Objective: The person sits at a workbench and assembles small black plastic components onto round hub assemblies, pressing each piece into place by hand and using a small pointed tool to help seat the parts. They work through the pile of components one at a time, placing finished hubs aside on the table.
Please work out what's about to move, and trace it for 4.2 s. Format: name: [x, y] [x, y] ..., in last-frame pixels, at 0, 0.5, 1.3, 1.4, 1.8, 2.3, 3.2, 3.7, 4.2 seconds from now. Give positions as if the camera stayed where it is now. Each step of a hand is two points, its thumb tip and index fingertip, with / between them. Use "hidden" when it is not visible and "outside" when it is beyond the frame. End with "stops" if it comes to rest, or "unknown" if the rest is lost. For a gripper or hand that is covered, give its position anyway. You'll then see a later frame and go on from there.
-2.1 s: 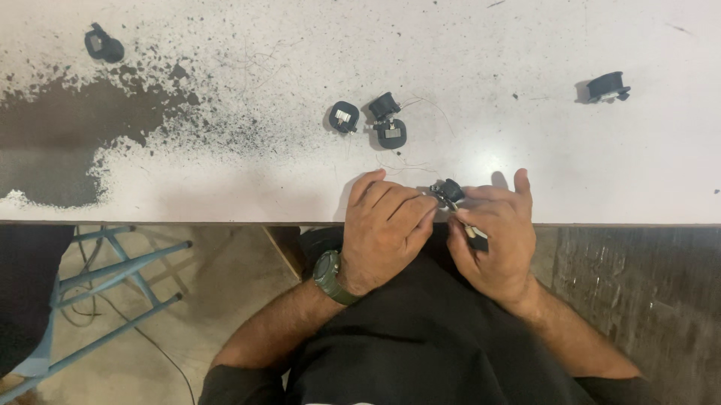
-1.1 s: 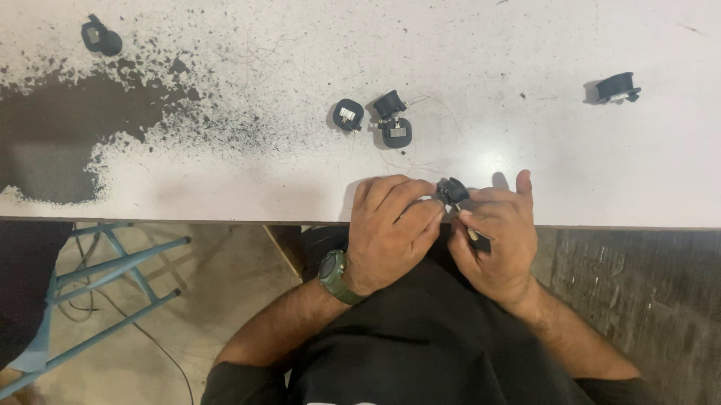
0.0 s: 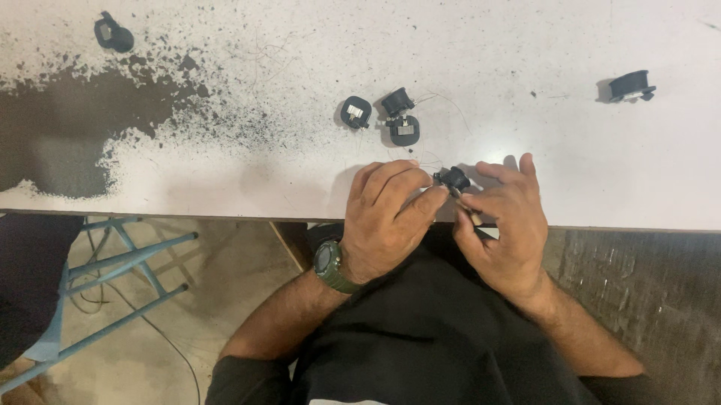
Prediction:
small knife with taped handle: [469, 209] [470, 219] [462, 221] [459, 222] [468, 223] [490, 191] [477, 172] [481, 171] [482, 232]
black plastic bobbin: [453, 180] [451, 184] [447, 186] [450, 185] [454, 185] [451, 183] [459, 194] [462, 195] [464, 202]
left hand: [437, 198]/[443, 188] [433, 205]/[440, 194] [434, 201]/[433, 193] [435, 201]/[434, 191] [437, 201]/[438, 189] [437, 202]/[429, 168] [442, 200]/[444, 187] [439, 202]/[436, 194] [447, 213]/[439, 206]
right hand: [462, 207]/[470, 200] [457, 211]/[466, 205] [456, 219]/[462, 216] [455, 219]/[460, 220] [461, 213]/[464, 212] [478, 205]/[475, 196] [457, 210]/[464, 184] [462, 210]/[471, 182] [468, 222]/[479, 217]

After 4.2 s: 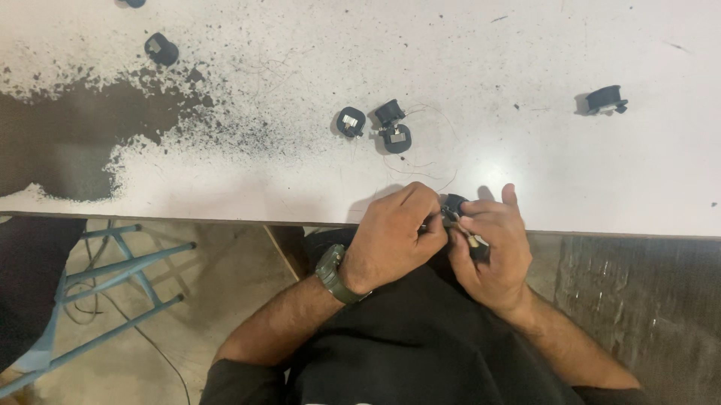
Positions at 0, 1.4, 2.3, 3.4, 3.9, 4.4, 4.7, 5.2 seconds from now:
small knife with taped handle: [471, 237] [456, 172] [469, 210] [446, 225] [444, 222] [459, 181] [458, 185] [451, 189]
black plastic bobbin: [453, 208] [605, 40] stops
black plastic bobbin: [397, 138] [424, 195] [437, 195] [434, 198] [433, 198] [435, 197] [436, 202] [439, 209]
left hand: [437, 218]/[430, 211] [436, 209]/[417, 182] [427, 213]/[425, 198] [421, 210]/[419, 201] [418, 214]/[420, 205] [415, 208]/[412, 186] [414, 211]/[412, 201] [428, 209]/[427, 198]
right hand: [458, 228]/[468, 223] [436, 220]/[444, 182] [457, 220]/[462, 213] [442, 225]/[449, 225] [443, 222]/[443, 222] [437, 217]/[447, 185] [436, 220]/[445, 193] [436, 227]/[441, 199]

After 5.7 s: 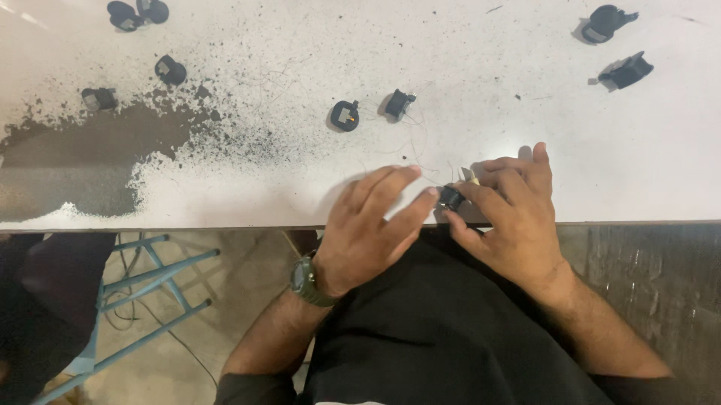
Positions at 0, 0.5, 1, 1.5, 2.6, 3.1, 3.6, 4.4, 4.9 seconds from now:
small knife with taped handle: [471, 178] [467, 183] [472, 177] [472, 178] [463, 163] [486, 196] [465, 226] [456, 222] [452, 211]
black plastic bobbin: [451, 198] [448, 200] [452, 198] [447, 201] [590, 45] stops
black plastic bobbin: [398, 104] [398, 104] [398, 104] [398, 104] [442, 188] [446, 192] [445, 194] stops
left hand: [418, 213]/[424, 187] [433, 203]/[432, 197] [432, 205]/[432, 195] [432, 191]/[422, 198] [431, 200]/[436, 183] [433, 208]/[432, 201] [432, 211]/[431, 207] [432, 207]/[432, 202] [428, 212]/[429, 204]
right hand: [453, 216]/[459, 188] [450, 219]/[453, 192] [456, 216]/[457, 189] [457, 217]/[456, 189] [447, 208]/[455, 172] [464, 212]/[470, 201] [455, 218]/[461, 213] [452, 224]/[456, 223] [456, 215]/[452, 214]

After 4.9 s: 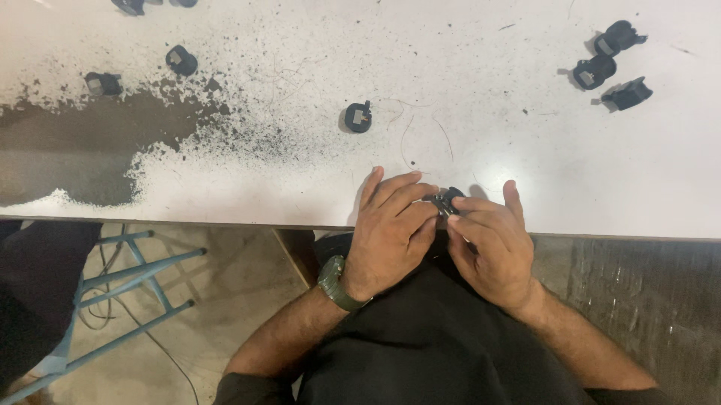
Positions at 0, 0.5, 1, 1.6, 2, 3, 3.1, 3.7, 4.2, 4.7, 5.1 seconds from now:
small knife with taped handle: [455, 219] [470, 184] [465, 187] [471, 184] [465, 234] [428, 196] [387, 251] [472, 171] [485, 183] [471, 229] [472, 232]
black plastic bobbin: [448, 201] [450, 200] [451, 206] [452, 205] [455, 202] outside outside hidden hidden hidden hidden
black plastic bobbin: [357, 117] [357, 117] [357, 117] [357, 117] [357, 117] [357, 117] [357, 117] [451, 193] [467, 202] [459, 198] [458, 198]
left hand: [432, 219]/[433, 211] [426, 213]/[425, 200] [432, 211]/[429, 203] [428, 211]/[424, 202] [437, 218]/[431, 208] [363, 155]/[337, 120] [369, 136]/[339, 96] [441, 210]/[433, 176] [446, 215]/[453, 201] [442, 215]/[441, 204] [442, 217]/[444, 210]
right hand: [458, 223]/[456, 222] [446, 218]/[459, 193] [446, 222]/[454, 198] [452, 220]/[462, 194] [458, 231]/[467, 223] [443, 204]/[442, 186] [405, 243]/[397, 230] [449, 212]/[460, 180] [461, 218]/[474, 190] [466, 227]/[476, 220] [463, 223]/[469, 219]

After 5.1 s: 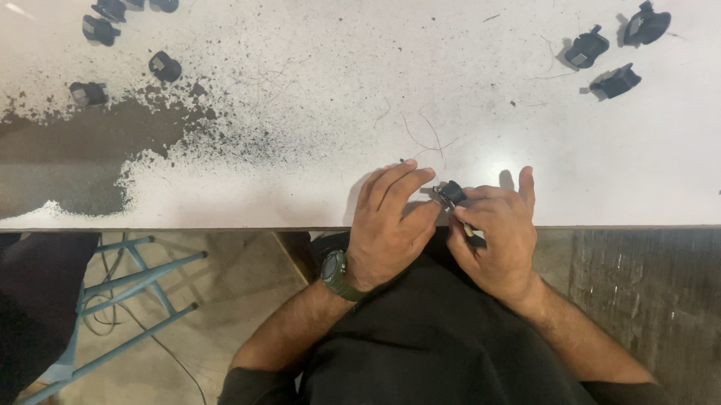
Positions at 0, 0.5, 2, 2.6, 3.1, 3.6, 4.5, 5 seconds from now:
small knife with taped handle: [465, 226] [465, 229] [469, 179] [466, 180] [476, 214] [471, 222] [573, 44] [440, 55]
left hand: [435, 213]/[435, 205] [433, 210]/[433, 203] [432, 205]/[427, 202] [435, 204]/[432, 192] [440, 212]/[431, 207] [444, 210]/[434, 205] [433, 174]/[425, 175] [239, 237]/[233, 230]
right hand: [456, 218]/[462, 214] [455, 221]/[460, 217] [447, 214]/[459, 188] [449, 217]/[458, 190] [468, 220]/[474, 214] [466, 220]/[470, 217] [575, 50]/[583, 32] [435, 73]/[423, 31]

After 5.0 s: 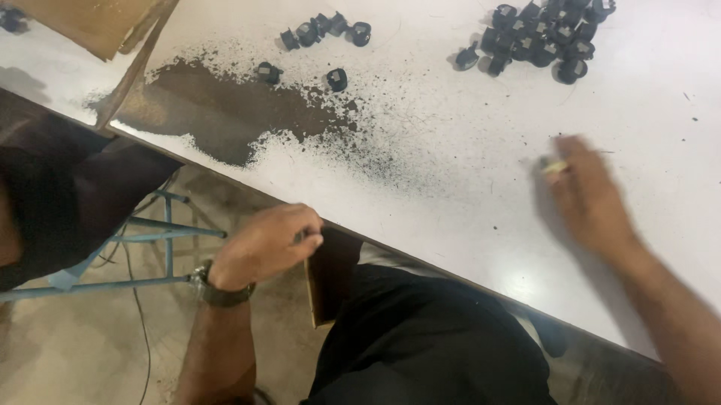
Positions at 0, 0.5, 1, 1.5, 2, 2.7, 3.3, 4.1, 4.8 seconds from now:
small knife with taped handle: [554, 168] [508, 226] [343, 325] [600, 293] [615, 305] [551, 251] [541, 285] [546, 308] [510, 321]
black plastic bobbin: [337, 80] [337, 80] [379, 32] [444, 132] [511, 235] [512, 249] [514, 282] stops
black plastic bobbin: [358, 34] [358, 34] [394, 13] [484, 163] [553, 204] stops
black plastic bobbin: [337, 24] [337, 24] outside [465, 103] [563, 226] stops
left hand: [319, 236]/[314, 228] [364, 97]/outside [417, 39]/outside [481, 191]/[501, 176] [471, 223]/[473, 212] [496, 256]/[510, 239] [491, 298]/[497, 290] [490, 294]/[489, 285] [491, 291]/[497, 287]
right hand: [544, 179]/[547, 145] [499, 229]/[498, 226] [350, 325]/[334, 304] [597, 298]/[587, 299] [612, 312]/[632, 309] [512, 277]/[530, 253] [506, 307]/[530, 292] [518, 313]/[533, 301] [504, 314]/[518, 313]

